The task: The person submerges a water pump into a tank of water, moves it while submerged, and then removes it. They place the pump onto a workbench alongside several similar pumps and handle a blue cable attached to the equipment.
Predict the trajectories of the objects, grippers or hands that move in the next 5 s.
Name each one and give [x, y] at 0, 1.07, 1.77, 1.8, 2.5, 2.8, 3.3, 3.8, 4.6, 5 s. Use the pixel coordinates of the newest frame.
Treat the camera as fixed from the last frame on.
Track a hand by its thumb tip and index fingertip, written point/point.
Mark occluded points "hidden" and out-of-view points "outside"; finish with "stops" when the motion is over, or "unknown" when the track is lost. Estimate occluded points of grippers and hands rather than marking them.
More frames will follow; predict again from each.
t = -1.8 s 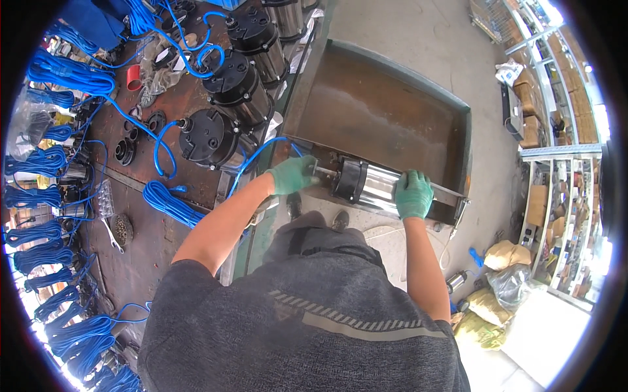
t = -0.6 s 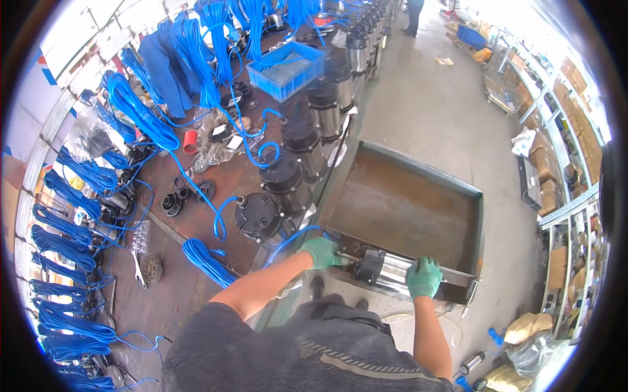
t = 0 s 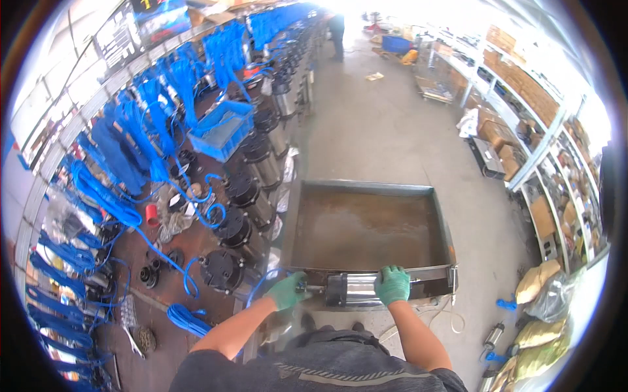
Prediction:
left hand: [307, 292]/[303, 275] [340, 294]/[361, 275] [359, 291]/[363, 286] [360, 287]/[365, 285] outside outside outside outside outside outside
right hand: [381, 273]/[384, 271] [377, 276]/[382, 274] [358, 286]/[363, 282] [366, 281]/[370, 279] [431, 255]/[417, 260] [433, 258]/[421, 258] [424, 255]/[413, 258] stops

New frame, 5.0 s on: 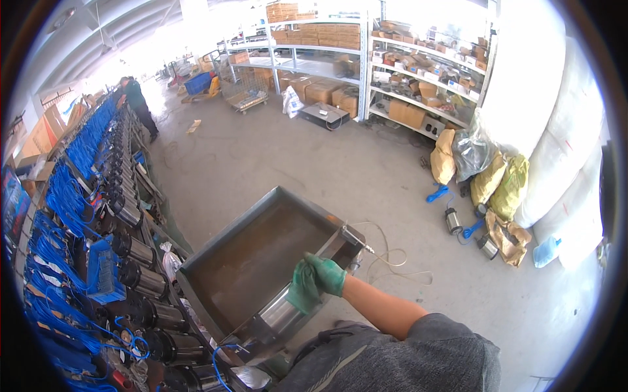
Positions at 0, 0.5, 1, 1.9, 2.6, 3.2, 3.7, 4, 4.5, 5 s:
right hand: [307, 254]/[300, 263] [304, 257]/[299, 266] [313, 241]/[305, 255] [275, 307]/[277, 302] [283, 337]/[276, 338] [263, 314]/[262, 310] [265, 342]/[262, 339] [259, 320]/[252, 313] [268, 338]/[267, 334] [260, 327]/[257, 317]

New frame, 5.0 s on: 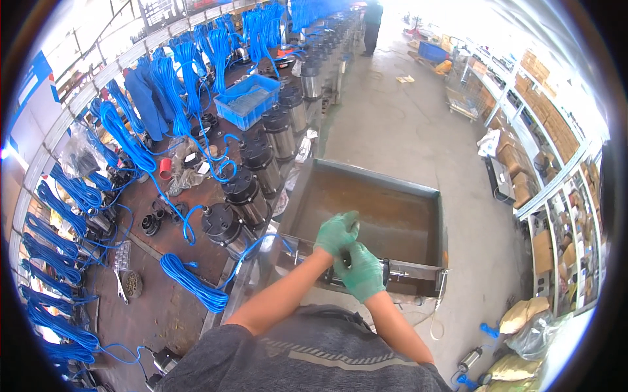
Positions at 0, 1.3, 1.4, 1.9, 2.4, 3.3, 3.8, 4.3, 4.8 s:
stainless steel water pump with black end caps: [354, 269] [350, 269] [346, 268] [347, 267] [343, 266] stops
left hand: [354, 224]/[354, 214] [300, 244]/[293, 261] [298, 245]/[289, 260] [289, 258]/[291, 244] [289, 243]/[293, 258] [285, 256]/[288, 260] [289, 260]/[290, 256] [293, 248]/[296, 254] [286, 262]/[288, 247]
right hand: [337, 260]/[344, 251] [369, 265]/[376, 255] [367, 265]/[374, 257] [367, 269]/[372, 262] [360, 264]/[367, 259] stops

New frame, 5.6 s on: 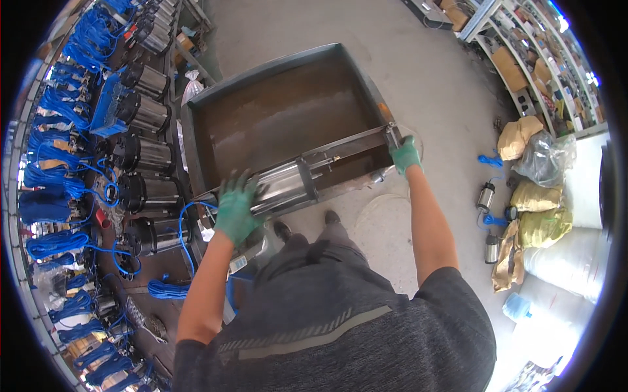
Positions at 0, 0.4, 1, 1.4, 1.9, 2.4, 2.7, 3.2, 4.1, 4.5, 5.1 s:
metal air gun with clear hose: [394, 140] [372, 153] [352, 171] [350, 169] [318, 173] [203, 223] [182, 241] [201, 238] [201, 219] [207, 219] [209, 218]
left hand: [266, 214]/[255, 175] [295, 205]/[278, 163] [296, 206]/[281, 166] [298, 206]/[283, 167] [304, 201]/[288, 161] [232, 213]/[228, 192] [168, 236]/[191, 231] [195, 223]/[200, 223] [213, 205]/[222, 213] stops
right hand: [393, 143]/[405, 139] [367, 145]/[367, 138] [348, 152]/[345, 156] [349, 154]/[345, 156] [327, 161]/[321, 154] [230, 218]/[219, 200] [273, 180]/[270, 164] [298, 166]/[298, 160] stops

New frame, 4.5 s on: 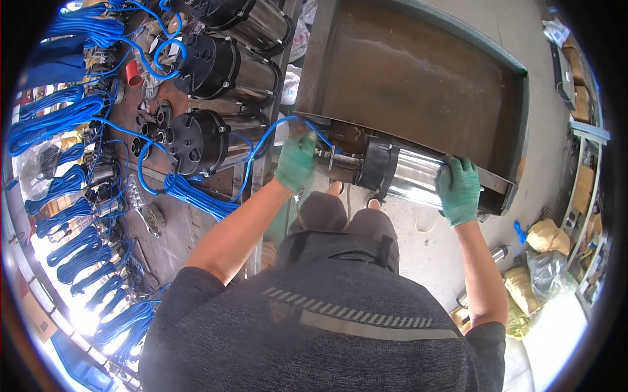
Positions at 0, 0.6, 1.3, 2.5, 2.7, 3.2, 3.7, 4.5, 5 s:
stainless steel water pump with black end caps: [410, 175] [408, 174] [423, 186] stops
metal air gun with clear hose: [312, 158] [313, 157] [446, 245] [509, 200] [514, 203] stops
dark metal hook: hidden hidden [476, 208] [476, 208] [476, 208] [478, 214] [507, 224] [499, 191] [494, 210]
coiled blue pump cable: [200, 196] [200, 196] [200, 196] [200, 196] [200, 196] [200, 196] [196, 194] [219, 188] [222, 195]
left hand: [314, 134]/[318, 149] [312, 132]/[316, 146] [426, 176]/[432, 176] [331, 202]/[333, 196] [287, 197]/[286, 187] [271, 153]/[262, 137] [278, 122]/[275, 115] [297, 135]/[290, 134] [342, 188]/[333, 185]
right hand: [447, 168]/[447, 159] [446, 166]/[447, 158] [408, 234]/[415, 209] [495, 207]/[498, 203] [486, 210]/[493, 204] [479, 215]/[482, 208] [535, 234]/[539, 223] [509, 208]/[513, 198] [499, 207]/[494, 203]

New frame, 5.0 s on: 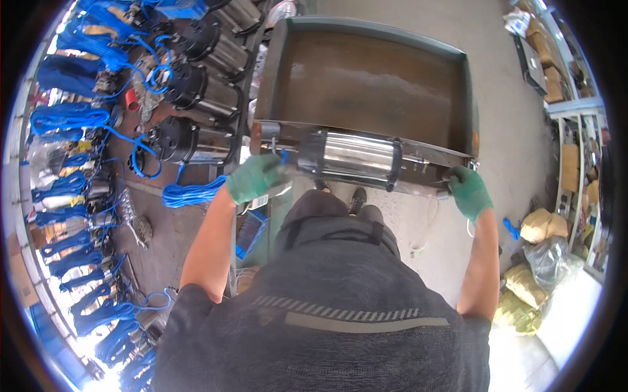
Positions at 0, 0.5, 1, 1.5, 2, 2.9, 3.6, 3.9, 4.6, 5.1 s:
stainless steel water pump with black end caps: [353, 158] [354, 154] [346, 123] [359, 93] [364, 105] [369, 104] stops
dark metal hook: [444, 177] [436, 159] [456, 117] [431, 90] [422, 104] [421, 114] stops
coiled blue pump cable: [197, 193] [202, 194] [209, 181] [217, 173] [202, 178] [207, 179] stops
left hand: [285, 170]/[282, 172] [272, 136]/[272, 149] [251, 108]/[254, 123] [291, 88]/[289, 94] [313, 99]/[307, 105] [306, 106]/[299, 110] stops
right hand: [452, 175]/[447, 174] [453, 156]/[443, 148] [484, 115]/[471, 104] [450, 87]/[441, 80] [436, 104]/[429, 97] [425, 123]/[425, 119] stops

